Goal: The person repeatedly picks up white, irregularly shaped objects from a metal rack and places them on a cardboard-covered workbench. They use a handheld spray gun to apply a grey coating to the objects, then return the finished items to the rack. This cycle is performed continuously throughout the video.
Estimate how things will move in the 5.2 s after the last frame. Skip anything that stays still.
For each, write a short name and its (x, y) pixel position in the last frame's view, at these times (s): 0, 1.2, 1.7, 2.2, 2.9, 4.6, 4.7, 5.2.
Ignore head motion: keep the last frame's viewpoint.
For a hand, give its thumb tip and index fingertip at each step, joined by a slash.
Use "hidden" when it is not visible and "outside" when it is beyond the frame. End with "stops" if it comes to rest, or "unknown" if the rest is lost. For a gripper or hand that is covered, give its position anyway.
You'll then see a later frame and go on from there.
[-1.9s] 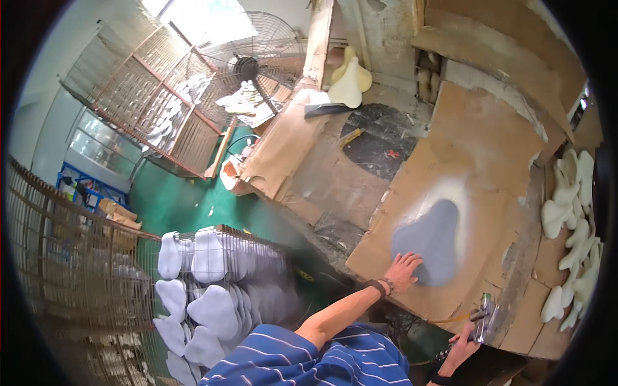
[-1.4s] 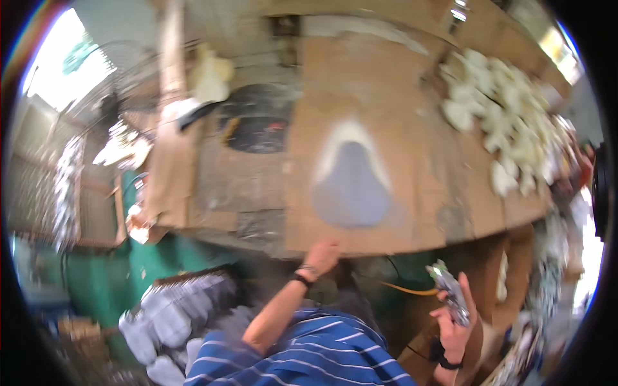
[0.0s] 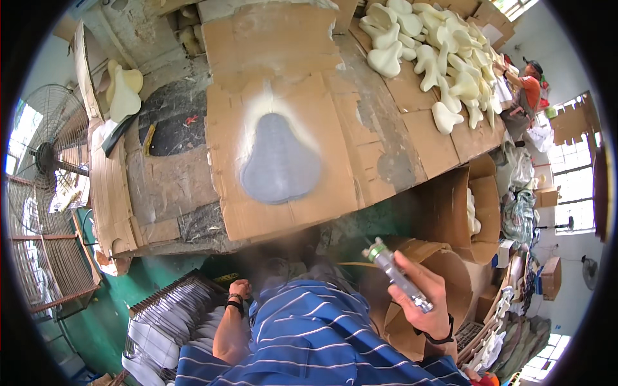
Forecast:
metal spray gun: (397, 275) (393, 266) (407, 266) (392, 290) (400, 275) (415, 287) (414, 289) (405, 260)
grey saddle-shaped fabric piece: (279, 162) (279, 162) (279, 162) (279, 162) (279, 162) (278, 163) (277, 162) (277, 148)
left hand: (247, 283)/(248, 279) (260, 204)/(258, 192) (251, 226)/(250, 211) (239, 254)/(235, 243) (243, 255)/(240, 245) (253, 194)/(247, 186) (252, 194)/(247, 186) (248, 137)/(249, 128)
right hand: (394, 291)/(399, 254) (393, 280)/(396, 243) (399, 282)/(408, 246) (390, 303)/(390, 268) (397, 287)/(400, 253) (413, 301)/(415, 269) (414, 303)/(414, 271) (400, 271)/(405, 243)

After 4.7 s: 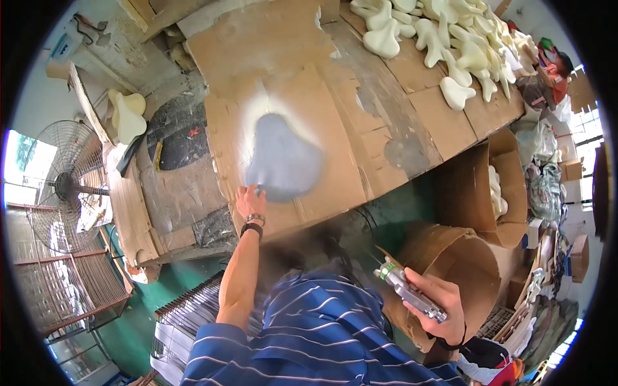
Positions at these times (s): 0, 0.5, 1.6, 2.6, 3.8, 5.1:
metal spray gun: (410, 290) (401, 258) (277, 250) hidden hidden (377, 273)
grey saddle-shaped fabric piece: (282, 160) (274, 147) (137, 324) (177, 343) stops
wire rack shelf: hidden hidden outside hidden outside (190, 334)
left hand: (261, 193)/(255, 187) (243, 141)/(244, 132) (140, 344)/(133, 339) unknown
right hand: (411, 305)/(408, 271) (396, 270)/(399, 239) (287, 261)/(266, 245) (232, 295)/(226, 284) (258, 281)/(243, 278) (374, 286)/(374, 253)

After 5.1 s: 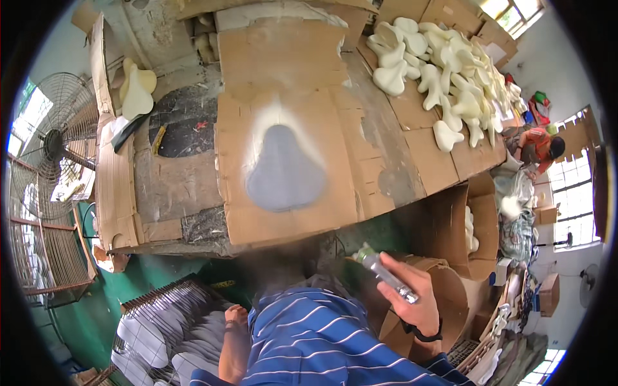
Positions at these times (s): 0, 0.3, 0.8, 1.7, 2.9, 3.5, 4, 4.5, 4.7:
metal spray gun: (385, 273) (384, 256) (402, 273) (397, 274) (393, 277) (410, 279) (406, 293) (411, 277) (413, 269)
left hand: (240, 304)/(243, 304) (232, 287)/(231, 283) (236, 294)/(236, 291) (237, 290)/(237, 287) (237, 287)/(237, 282) (235, 259)/(234, 254) (254, 201)/(249, 193) (252, 197)/(247, 193) (248, 196)/(245, 196)
right hand: (381, 286)/(385, 255) (379, 270)/(384, 238) (394, 286)/(399, 256) (392, 284)/(397, 255) (388, 287)/(392, 255) (402, 294)/(409, 265) (402, 302)/(409, 274) (405, 285)/(412, 260) (407, 279)/(413, 255)

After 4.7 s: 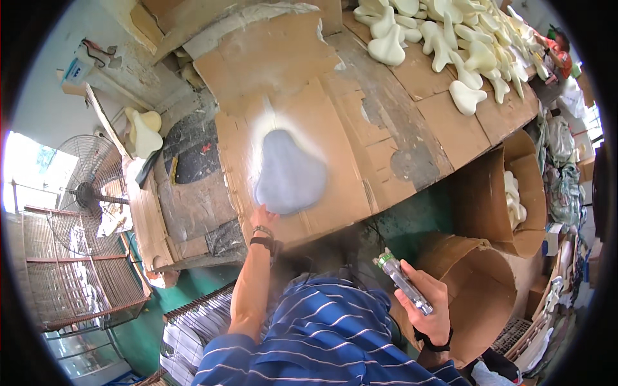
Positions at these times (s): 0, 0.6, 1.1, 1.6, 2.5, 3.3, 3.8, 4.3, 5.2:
metal spray gun: (404, 282) (420, 245) (359, 238) (289, 279) (284, 308) (356, 306) (373, 268) (371, 280) (372, 299)
grey saddle-shaped fabric piece: (289, 175) (279, 176) (178, 298) (138, 368) (180, 383) stops
left hand: (258, 208)/(257, 208) (253, 196)/(254, 189) (194, 303)/(187, 287) (148, 373)/(139, 364) (172, 334)/(168, 327) (258, 299)/(258, 295) (266, 300)/(266, 297) (269, 301)/(269, 298) (271, 300)/(272, 297)
right hand: (397, 293)/(401, 265) (412, 258)/(415, 226) (360, 249)/(348, 225) (295, 290)/(277, 272) (286, 318)/(274, 298) (358, 317)/(350, 286) (369, 278)/(372, 249) (365, 290)/(370, 258) (369, 308)/(368, 278)

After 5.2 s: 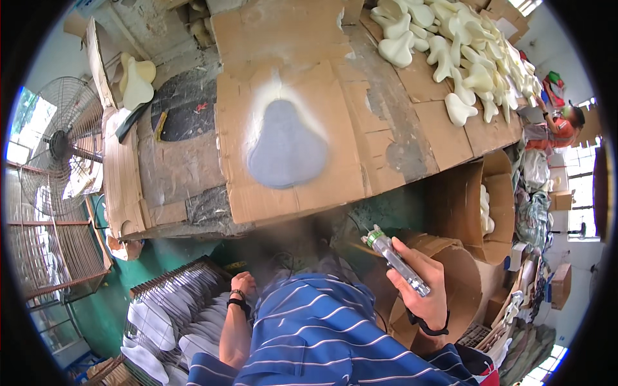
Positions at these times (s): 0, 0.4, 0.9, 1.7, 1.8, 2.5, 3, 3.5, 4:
metal spray gun: (397, 261) (397, 258) (386, 269) (407, 254) (409, 259) (394, 279) (422, 269) (409, 255) (374, 242)
grey saddle-shaped fabric piece: (286, 147) (286, 147) (286, 147) (286, 147) (286, 147) (286, 147) (288, 147) (287, 141) (232, 85)
left hand: (249, 274)/(250, 271) (250, 276)/(252, 272) (251, 275)/(252, 271) (252, 273)/(255, 271) (251, 272)/(254, 271) (246, 216)/(247, 213) (259, 180)/(250, 172) (256, 159)/(255, 160) (192, 111)/(196, 100)
right hand: (391, 271)/(398, 237) (391, 271)/(396, 239) (383, 277)/(385, 245) (398, 268)/(406, 234) (401, 270)/(410, 236) (390, 289)/(395, 258) (412, 282)/(420, 249) (402, 270)/(409, 235) (374, 252)/(371, 225)

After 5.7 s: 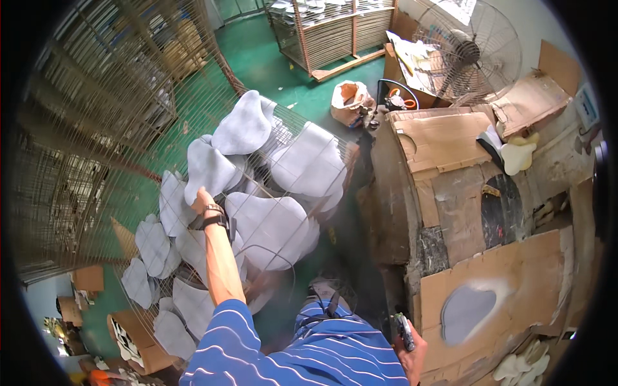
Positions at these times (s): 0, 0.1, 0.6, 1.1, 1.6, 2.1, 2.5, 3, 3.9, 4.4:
metal spray gun: (405, 332) (405, 337) outside outside outside outside outside outside outside outside
left hand: (200, 185)/(197, 196) (217, 180)/(199, 189) (402, 284)/(409, 276) (348, 265)/(349, 261) (341, 267)/(341, 263) (352, 266)/(353, 263) (344, 268)/(344, 265) (358, 269)/(358, 265) stops
right hand: (398, 339)/(405, 322) (398, 345)/(407, 328) outside outside outside outside outside outside outside outside

